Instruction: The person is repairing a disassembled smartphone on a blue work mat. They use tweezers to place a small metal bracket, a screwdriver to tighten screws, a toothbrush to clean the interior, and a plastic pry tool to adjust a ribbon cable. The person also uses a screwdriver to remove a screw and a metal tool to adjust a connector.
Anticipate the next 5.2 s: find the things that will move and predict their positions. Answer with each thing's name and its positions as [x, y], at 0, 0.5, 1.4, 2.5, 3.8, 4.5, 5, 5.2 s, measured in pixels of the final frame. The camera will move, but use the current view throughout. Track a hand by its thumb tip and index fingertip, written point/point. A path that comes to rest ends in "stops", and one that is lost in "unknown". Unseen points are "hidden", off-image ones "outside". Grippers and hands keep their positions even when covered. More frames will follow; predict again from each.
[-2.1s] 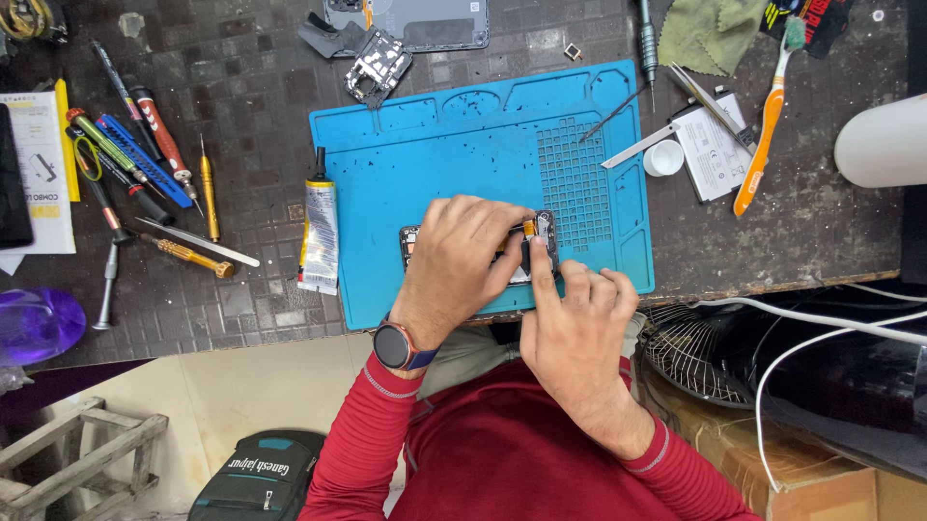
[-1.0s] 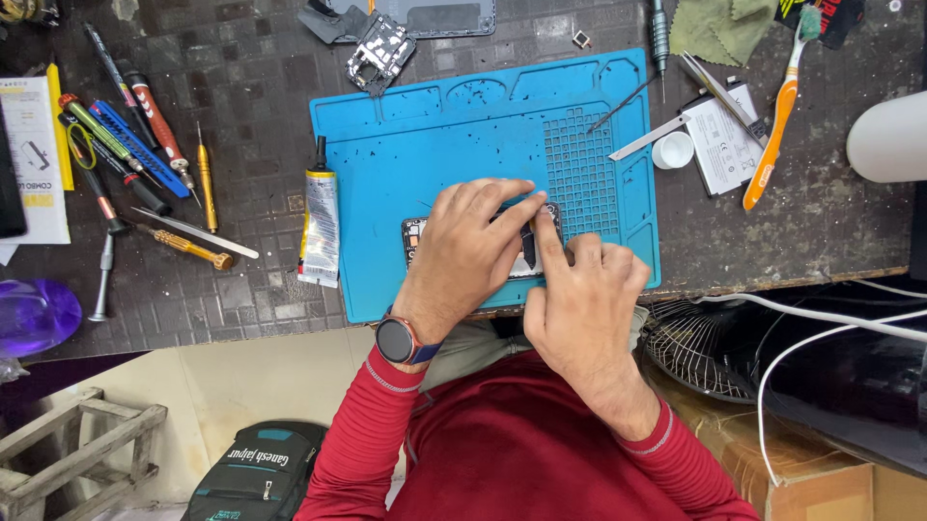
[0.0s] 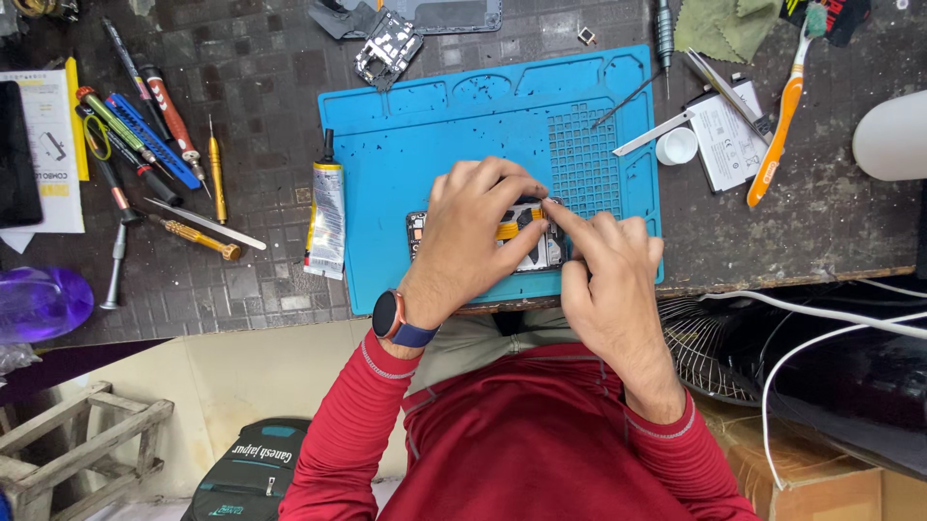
silver metal tweezers: [729, 94] [729, 94] [707, 93] [663, 225] [629, 236] stops
right hand: [579, 259]/[548, 205] [573, 254]/[551, 205] [698, 97]/[702, 97] [605, 234]/[624, 216] [579, 239]/[595, 222] stops

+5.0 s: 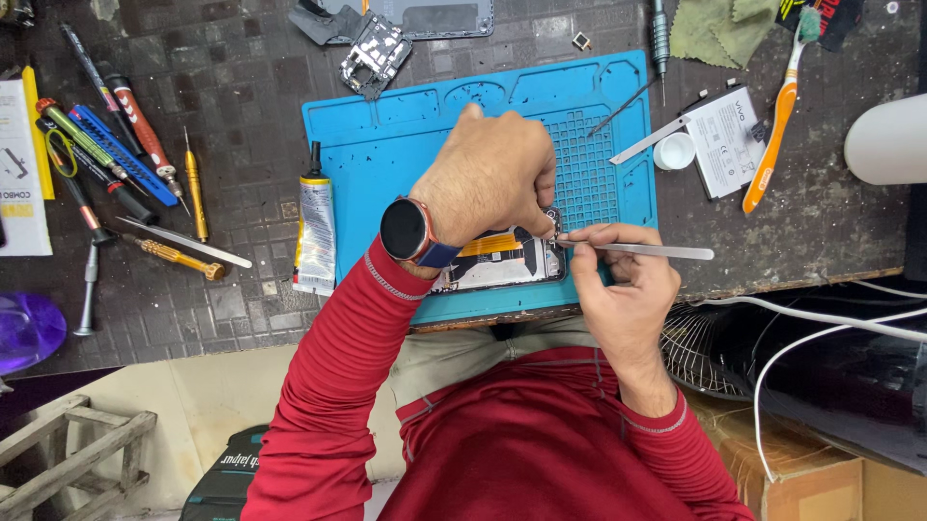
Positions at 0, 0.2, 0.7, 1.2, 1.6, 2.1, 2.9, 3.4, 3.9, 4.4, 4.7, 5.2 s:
right hand: [581, 245]/[598, 232] [580, 247]/[597, 234] [579, 248]/[596, 236] [577, 248]/[593, 237] [578, 247]/[595, 238] [573, 249]/[585, 242] [577, 246]/[590, 237] [571, 250]/[582, 241] stops

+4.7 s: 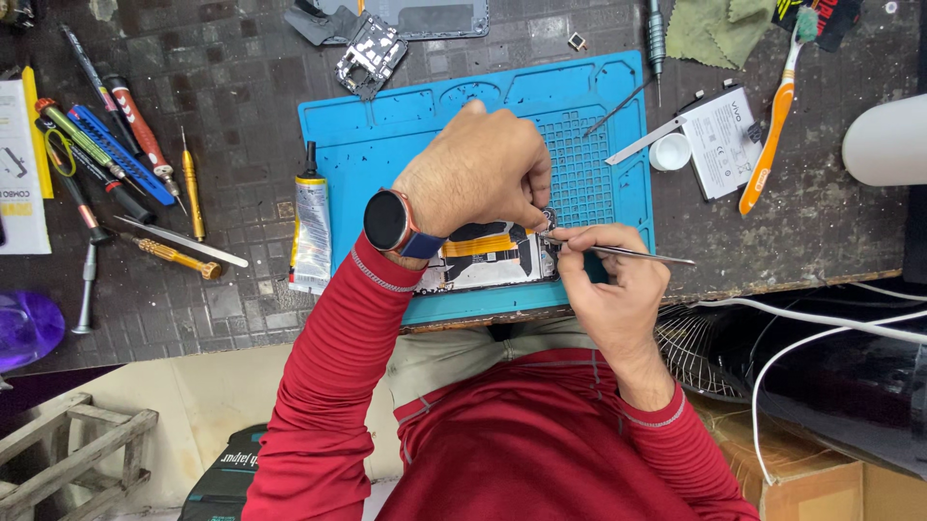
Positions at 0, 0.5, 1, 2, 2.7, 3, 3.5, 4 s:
silver metal tweezers: [618, 250] [616, 256] [622, 234] [620, 229] [603, 210] [612, 207] [599, 224] [610, 210]
left hand: [540, 232]/[529, 208] [537, 223]/[528, 208] [536, 219]/[528, 206] [535, 217]/[527, 207] [536, 214]/[525, 205] stops
right hand: [566, 247]/[576, 237] [566, 241]/[573, 238] [568, 234]/[585, 220] [567, 230]/[585, 217] [558, 221]/[566, 209] [559, 218]/[569, 205] [554, 221]/[560, 210] [557, 218]/[569, 204]

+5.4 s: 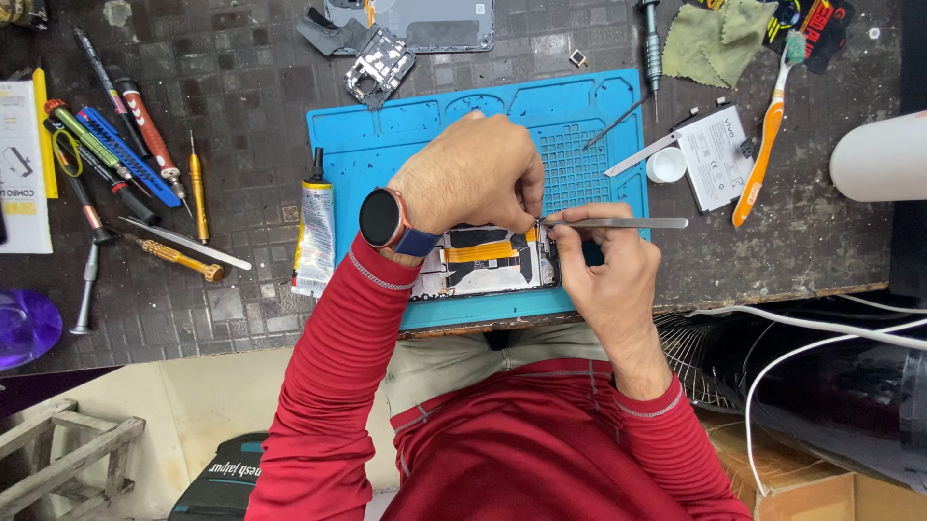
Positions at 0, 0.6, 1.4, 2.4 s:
silver metal tweezers: [613, 223] [624, 235] [638, 283] [664, 283]
left hand: [523, 228]/[523, 211] [522, 231]/[524, 216] [537, 282]/[538, 209] [539, 292]/[540, 195]
right hand: [560, 224]/[576, 212] [566, 236]/[583, 224] [578, 278]/[595, 267] [600, 281]/[624, 271]

